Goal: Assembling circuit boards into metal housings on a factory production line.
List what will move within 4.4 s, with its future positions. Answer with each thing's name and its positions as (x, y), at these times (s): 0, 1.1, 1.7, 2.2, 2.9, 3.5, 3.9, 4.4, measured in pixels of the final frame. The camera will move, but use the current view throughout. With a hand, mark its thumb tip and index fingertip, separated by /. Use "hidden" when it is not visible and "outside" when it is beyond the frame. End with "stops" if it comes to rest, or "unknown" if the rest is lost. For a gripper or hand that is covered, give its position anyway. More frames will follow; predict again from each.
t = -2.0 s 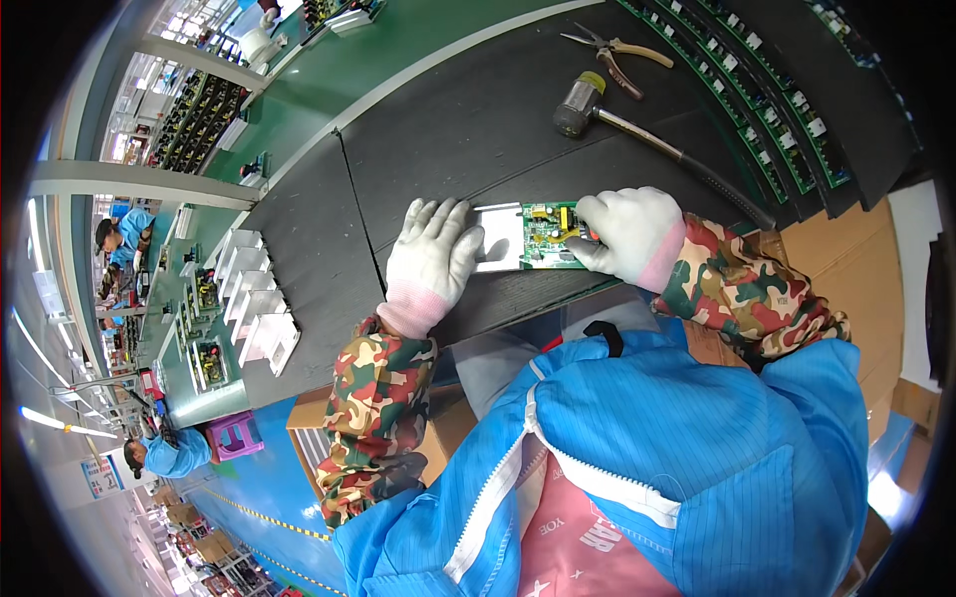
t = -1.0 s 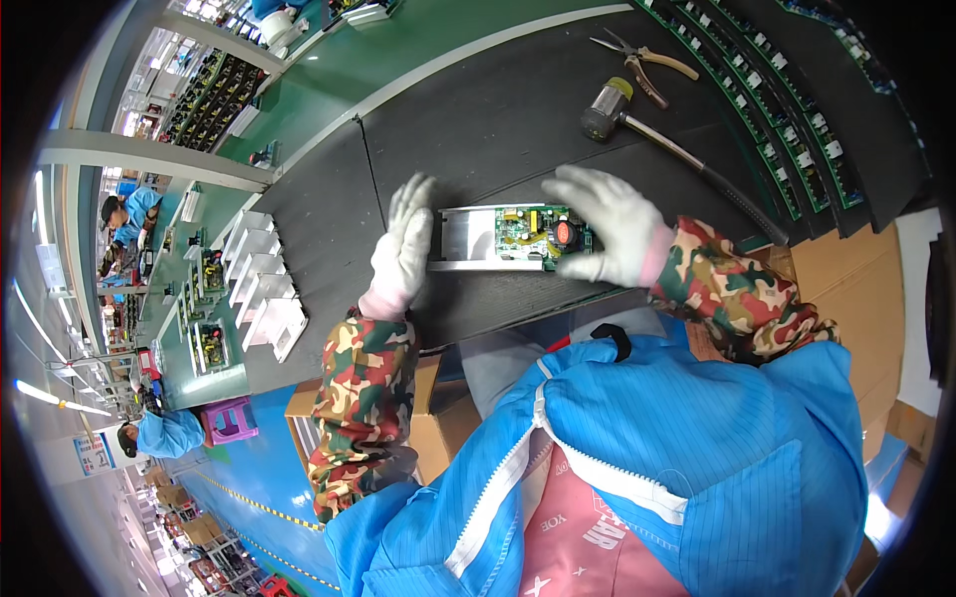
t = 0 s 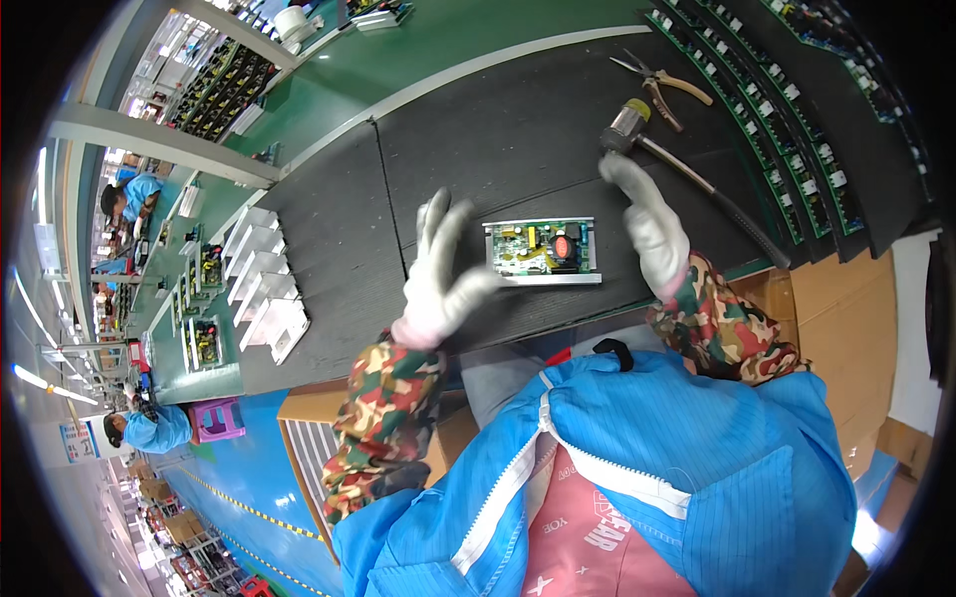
silver metal housing: (541, 257) (449, 90) (378, 91) (347, 98) stops
green circuit board: (539, 246) (419, 80) (359, 74) (415, 42) stops
silver metal housing: (276, 328) (276, 328) (284, 338) (480, 253) (519, 257) (524, 256) stops
green circuit board: hidden hidden hidden hidden (808, 53) (602, 265) stops
left hand: (478, 272)/(466, 216) (289, 299)/(239, 273) (270, 343)/(261, 326) (467, 225)/(476, 206) (518, 247)/(507, 216) stops
right hand: (610, 222)/(601, 180) (467, 96)/(446, 71) (377, 96)/(363, 69) unknown

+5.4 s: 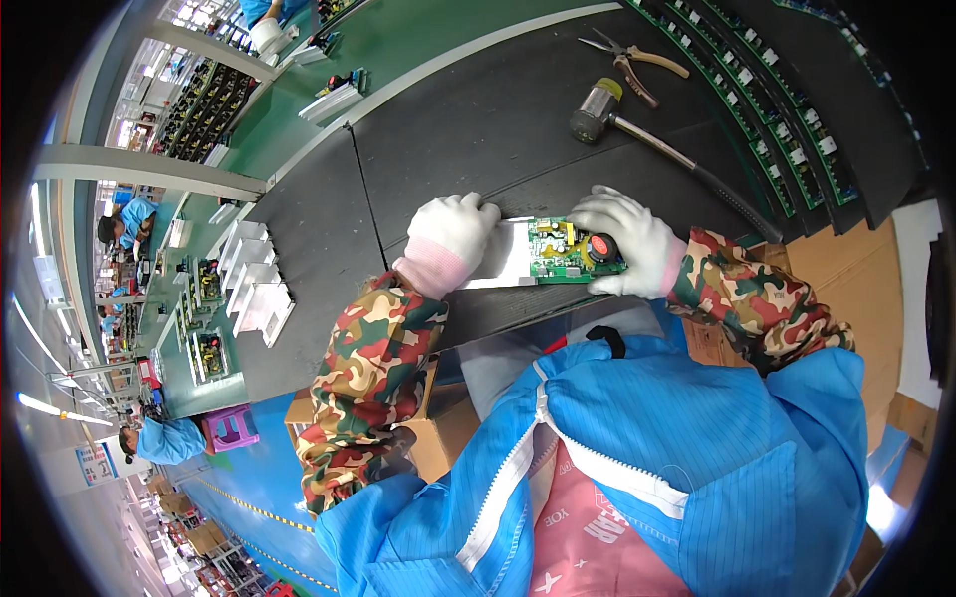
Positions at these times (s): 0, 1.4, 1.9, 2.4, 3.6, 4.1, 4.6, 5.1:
silver metal housing: (496, 255) (497, 260) (496, 262) (500, 260) (481, 87) stops
green circuit board: (575, 249) (499, 251) (493, 252) (496, 246) (483, 67) stops
silver metal housing: (266, 310) (266, 310) (266, 310) (266, 310) (348, 269) (481, 231) (497, 244) (495, 242)
green circuit board: hidden hidden hidden hidden outside outside (576, 239) (570, 239)
left hand: (485, 231)/(485, 222) (384, 244)/(444, 200) (442, 284)/(419, 233) (489, 295)/(474, 264) (317, 270)/(320, 256) (483, 233)/(459, 197) (479, 243)/(471, 210) (477, 242)/(470, 210)
right hand: (594, 291)/(579, 217) (530, 214)/(523, 163) (545, 247)/(548, 191) (538, 282)/(540, 254) outside outside (596, 248)/(605, 226) (588, 250)/(598, 228)

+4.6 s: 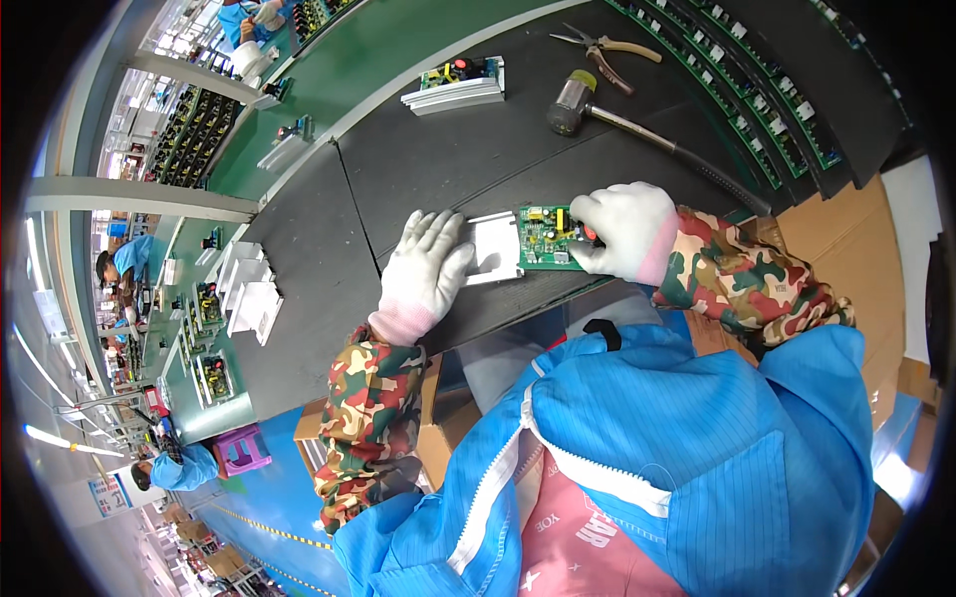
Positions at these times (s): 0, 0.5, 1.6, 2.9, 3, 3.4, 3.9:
silver metal housing: (481, 249) (480, 248) (480, 260) (493, 262) (492, 262) (499, 260) (509, 257)
green circuit board: (560, 237) (555, 238) (559, 245) (491, 253) (489, 254) (492, 251) (505, 247)
left hand: (464, 250)/(455, 218) (462, 249)/(454, 217) (464, 238)/(463, 229) (386, 261)/(437, 212) (389, 261)/(434, 213) (475, 303)/(459, 280) (501, 299)/(493, 272)
right hand: (582, 245)/(588, 222) (574, 248)/(582, 224) (585, 280)/(552, 213) (521, 215)/(505, 167) (523, 208)/(503, 168) (543, 291)/(547, 254) (537, 274)/(526, 233)

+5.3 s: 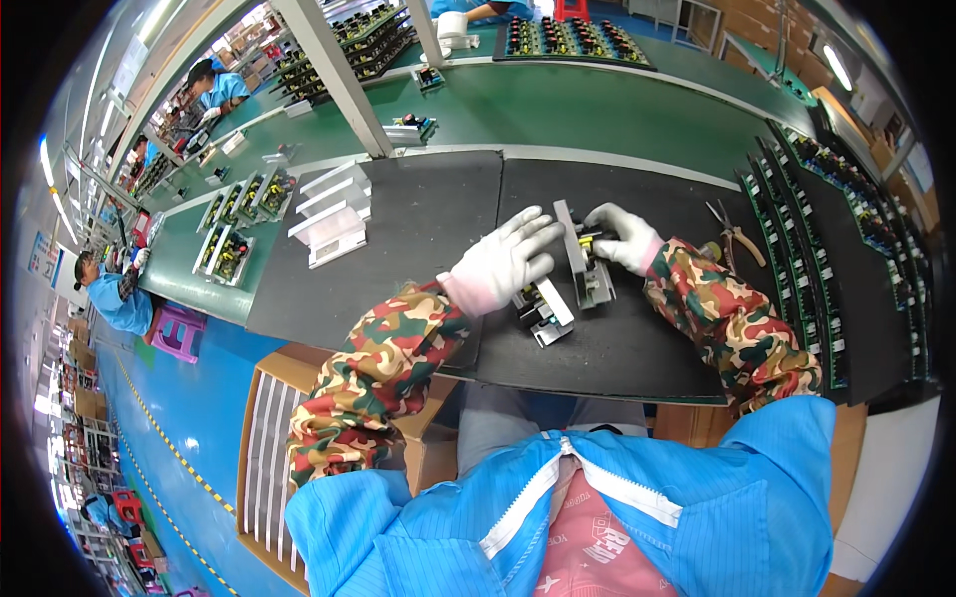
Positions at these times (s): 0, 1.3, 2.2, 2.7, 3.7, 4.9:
silver metal housing: (580, 260) (229, 256) (212, 259) (225, 253) stops
green circuit board: (592, 251) (244, 253) (232, 258) stops
silver metal housing: (548, 309) (216, 259) (200, 257) (209, 249) stops
green circuit board: (532, 303) (224, 258) (217, 252) stops
silver metal housing: (332, 234) (332, 234) (332, 234) (330, 243) (559, 311) hidden
green circuit board: hidden hidden hidden hidden (707, 140) (629, 342)
left hand: (534, 275)/(539, 262) (239, 277)/(224, 261) (230, 267)/(210, 251) (310, 236)/(309, 227) (562, 303)/(555, 276) unknown
right hand: (596, 248)/(589, 226) (509, 341)/(493, 287) (504, 361)/(481, 317) (549, 331)/(524, 276) (729, 158)/(742, 149) (635, 355)/(647, 341)

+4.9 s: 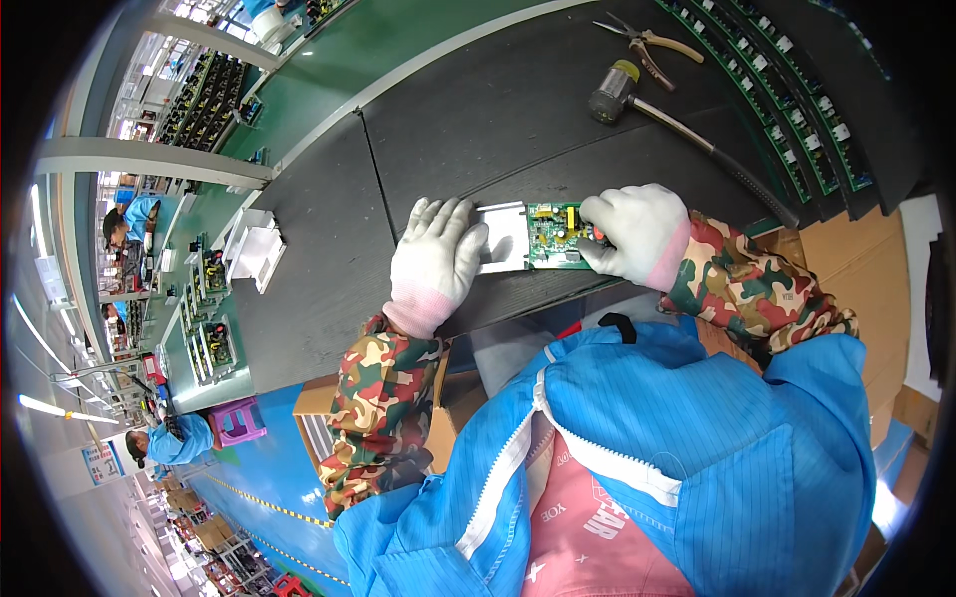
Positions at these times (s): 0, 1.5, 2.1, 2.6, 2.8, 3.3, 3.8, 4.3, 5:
silver metal housing: hidden (468, 246) (511, 248) (520, 248) (519, 254) (367, 93) (350, 90) (320, 49) (320, 49)
green circuit board: (569, 236) (521, 234) (510, 238) (517, 231) (518, 240) (370, 78) (352, 77) (309, 48) (309, 48)
silver metal housing: (258, 255) (258, 255) (258, 255) (258, 255) (258, 255) (258, 255) (268, 266) (341, 242) (489, 221)
right hand: (589, 243)/(596, 220) (543, 262)/(535, 195) (559, 225)/(561, 165) (562, 273)/(567, 246) (555, 270)/(529, 217) (409, 86)/(385, 66) (379, 87)/(369, 79) (355, 94)/(340, 68) outside

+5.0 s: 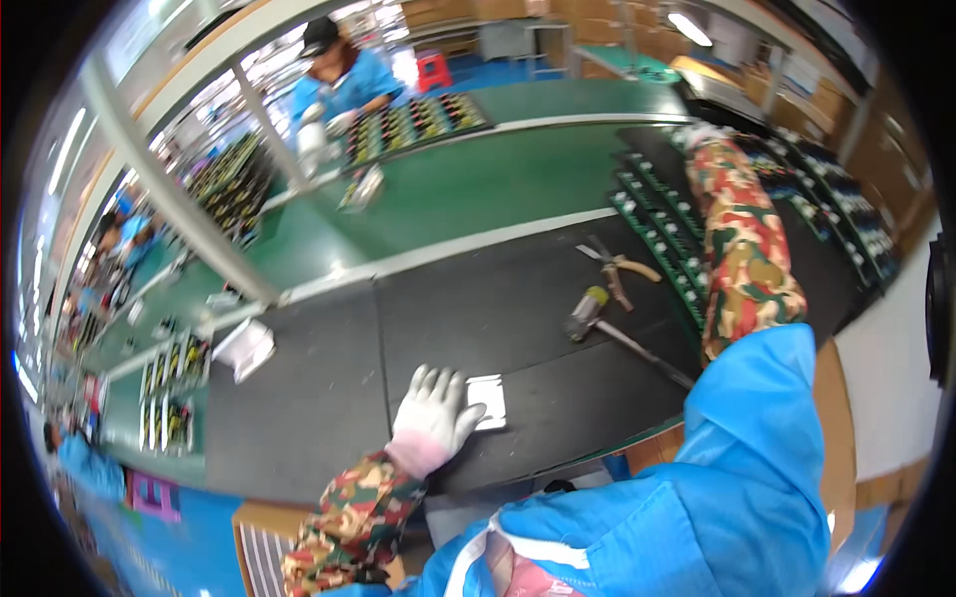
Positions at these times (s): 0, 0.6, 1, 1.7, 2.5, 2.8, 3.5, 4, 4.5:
silver metal housing: (471, 403) (481, 406) (475, 408) (475, 409) (456, 412) (469, 418) (493, 421) (505, 420) (384, 250)
green circuit board: (687, 137) (549, 406) (536, 413) (533, 412) (506, 414) (518, 418) (492, 413) (503, 409) (384, 241)
left hand: (482, 412)/(458, 377) (474, 400)/(467, 377) (469, 403)/(461, 379) (468, 404)/(461, 380) (415, 388)/(433, 369) (405, 395)/(440, 373) (467, 450)/(459, 423) (492, 447)/(490, 425) (260, 352)/(224, 327)
right hand: (667, 137)/(682, 126) (568, 409)/(575, 389) (550, 422)/(560, 405) (548, 426)/(553, 405) (517, 448)/(517, 388) (528, 411)/(531, 355) (519, 455)/(534, 422) (524, 439)/(519, 394) (413, 256)/(396, 236)

